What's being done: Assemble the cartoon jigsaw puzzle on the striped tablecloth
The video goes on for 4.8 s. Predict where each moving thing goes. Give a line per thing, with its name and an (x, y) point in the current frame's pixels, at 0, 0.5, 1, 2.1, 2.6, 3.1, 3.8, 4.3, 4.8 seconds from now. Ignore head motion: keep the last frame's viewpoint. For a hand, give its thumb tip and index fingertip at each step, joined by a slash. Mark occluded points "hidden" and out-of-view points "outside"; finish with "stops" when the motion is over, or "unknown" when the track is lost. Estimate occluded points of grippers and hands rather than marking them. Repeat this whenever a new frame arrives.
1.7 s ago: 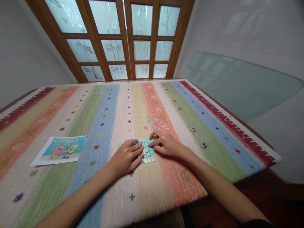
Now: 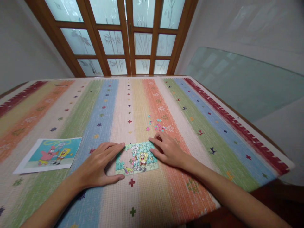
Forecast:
right hand: (151, 149)/(148, 144) (154, 146)/(152, 145) (154, 147)/(151, 144) (154, 146)/(152, 147) (151, 149)/(151, 149) (149, 150)/(152, 149) (153, 162)/(149, 142) (153, 157)/(150, 150) (150, 163)/(151, 155)

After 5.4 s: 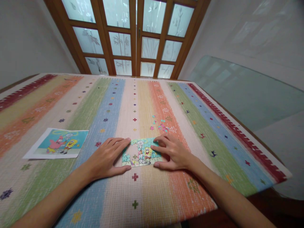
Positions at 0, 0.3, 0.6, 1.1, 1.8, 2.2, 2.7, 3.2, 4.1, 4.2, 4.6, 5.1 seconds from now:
pink jigsaw piece: hidden hidden hidden hidden hidden (161, 128) (160, 129) (164, 125) (161, 123) (158, 125) (140, 151) (140, 153)
left hand: (129, 166)/(133, 141) (129, 165)/(133, 141) (129, 165)/(133, 140) (129, 165)/(133, 140) (124, 152)/(128, 140) (119, 144)/(125, 140) (119, 144)/(125, 140) (119, 144)/(125, 140) (122, 146)/(126, 141) (122, 147)/(127, 142) (125, 151)/(130, 146) (127, 155)/(133, 150)
right hand: (155, 166)/(150, 150) (155, 164)/(148, 144) (154, 163)/(146, 144) (154, 160)/(146, 144) (162, 125)/(159, 125) (163, 128)/(162, 127) (160, 130)/(159, 130) (164, 126)/(162, 126) (162, 124)/(161, 125) (159, 127)/(157, 127) (142, 150)/(139, 152) (143, 151)/(139, 154)

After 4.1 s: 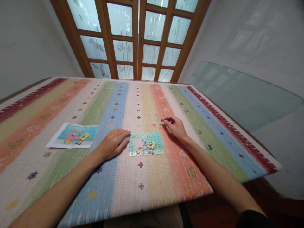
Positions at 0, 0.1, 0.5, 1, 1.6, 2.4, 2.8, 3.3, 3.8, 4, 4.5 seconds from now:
pink jigsaw piece: (162, 120) (160, 122) (144, 143) (144, 145) (145, 145) (149, 146) (148, 146) (142, 148) stops
left hand: (128, 139)/(132, 135) (128, 139)/(132, 135) (131, 143)/(136, 138) (133, 145)/(138, 142) (133, 146)/(139, 142) (133, 145)/(139, 140) (133, 146)/(139, 140) (134, 147)/(141, 142) (136, 156)/(142, 152) (136, 159)/(143, 154) (139, 163)/(145, 154)
right hand: (163, 121)/(162, 122) (161, 123)/(159, 123) (146, 143)/(144, 144) (146, 144)/(143, 146) (146, 143)/(145, 142) (149, 147)/(151, 145) (148, 148)/(148, 148) (143, 150)/(141, 149) (149, 146)/(147, 145) (150, 147)/(149, 144) (150, 148)/(150, 146)

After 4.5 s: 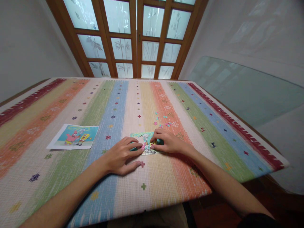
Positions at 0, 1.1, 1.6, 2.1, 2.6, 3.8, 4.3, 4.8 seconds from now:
pink jigsaw piece: (169, 124) (169, 124) (169, 124) (170, 123) (169, 123) (141, 142) stops
left hand: (140, 163)/(147, 153) (142, 165)/(147, 151) (128, 140)/(132, 132) (127, 139)/(132, 132) (128, 140)/(133, 133) (130, 142)/(133, 134) (130, 141)/(133, 133) (136, 148)/(142, 143)
right hand: (151, 147)/(151, 145) (152, 147)/(152, 144) (170, 124)/(170, 124) (170, 124)/(172, 125) (169, 122)/(171, 124) (143, 142)/(142, 142) (144, 142)/(143, 143) (154, 133)/(153, 135)

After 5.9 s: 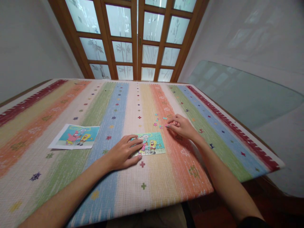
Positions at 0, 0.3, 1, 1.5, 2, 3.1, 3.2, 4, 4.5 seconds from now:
pink jigsaw piece: (155, 124) (155, 124) (155, 124) (155, 125) (153, 126) (138, 146) (138, 146) (140, 147) (140, 147)
left hand: (140, 156)/(145, 148) (141, 156)/(146, 148) (141, 154)/(146, 147) (140, 151)/(145, 144) (135, 144)/(139, 135) (132, 142)/(138, 138) (133, 142)/(138, 138) (132, 150)/(142, 154) (132, 151)/(143, 155)
right hand: (168, 126)/(167, 126) (170, 127)/(169, 127) (160, 124)/(156, 123) (156, 126)/(155, 126) (153, 126)/(156, 126) (139, 147)/(137, 149) (139, 147)/(136, 149) (165, 125)/(162, 125) (171, 122)/(169, 123)

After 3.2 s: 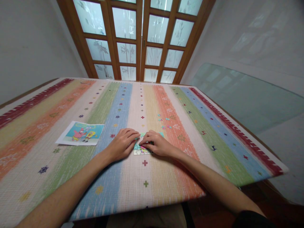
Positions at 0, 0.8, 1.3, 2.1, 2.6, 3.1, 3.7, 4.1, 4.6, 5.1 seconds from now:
pink and turquoise jigsaw piece: (170, 127) (170, 127) (170, 127) (170, 127) (170, 127) (170, 128) (169, 127) (168, 127) (161, 131) (142, 142)
left hand: (136, 141)/(142, 137) (135, 149)/(145, 153) (135, 150)/(146, 153) (135, 147)/(142, 150) (136, 148)/(142, 150) (134, 148)/(142, 149) (136, 152)/(137, 129) stops
right hand: (142, 145)/(139, 148) (168, 125)/(164, 126) (173, 123)/(171, 124) (173, 126)/(170, 127) (171, 127)/(170, 128) (171, 128)/(171, 129) (170, 128)/(170, 129) (170, 129)/(170, 129) (163, 132)/(162, 133) (145, 141)/(141, 144)

